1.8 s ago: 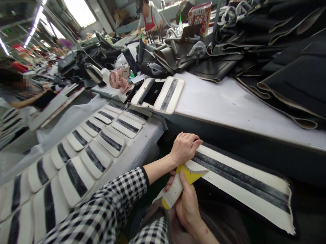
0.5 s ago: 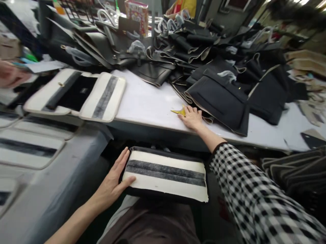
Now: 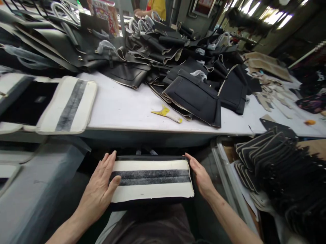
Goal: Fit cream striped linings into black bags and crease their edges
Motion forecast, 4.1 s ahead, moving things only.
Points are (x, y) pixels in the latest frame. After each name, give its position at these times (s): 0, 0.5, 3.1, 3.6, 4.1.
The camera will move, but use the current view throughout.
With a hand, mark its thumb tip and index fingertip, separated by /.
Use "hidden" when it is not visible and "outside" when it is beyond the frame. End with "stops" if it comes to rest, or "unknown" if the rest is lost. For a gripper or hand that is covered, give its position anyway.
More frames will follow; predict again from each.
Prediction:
black base panel with metal studs: hidden hidden outside outside (184, 236)
right hand: (193, 158)/(186, 152) (188, 163)/(187, 155) outside outside outside/(247, 218)

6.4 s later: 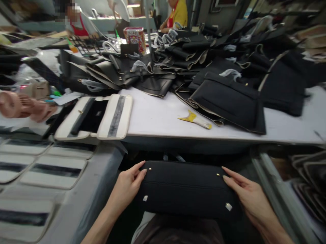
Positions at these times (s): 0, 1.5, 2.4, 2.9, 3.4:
black base panel with metal studs: (184, 188) (186, 189) (185, 190) (188, 194) (188, 191)
left hand: (147, 170)/(146, 163) (147, 169)/(147, 163) (149, 166)/(149, 163) (140, 193)/(139, 185) (139, 194)/(137, 181)

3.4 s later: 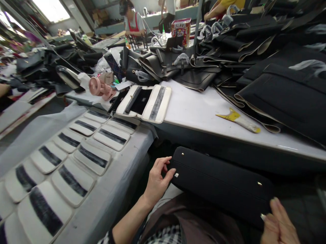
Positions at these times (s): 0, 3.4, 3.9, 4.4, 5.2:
black base panel with metal studs: (220, 183) hidden hidden (117, 185) (80, 232)

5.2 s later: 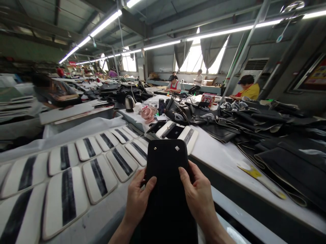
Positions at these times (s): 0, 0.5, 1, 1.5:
black base panel with metal studs: (167, 193) (178, 220) (188, 226) (183, 235)
left hand: (154, 177)/(154, 166) (165, 184)/(168, 186) (174, 191)/(176, 190) (183, 190)/(183, 159)
right hand: (180, 168)/(180, 159) (190, 181)/(188, 181) (202, 192)/(198, 189) (191, 199)/(189, 207)

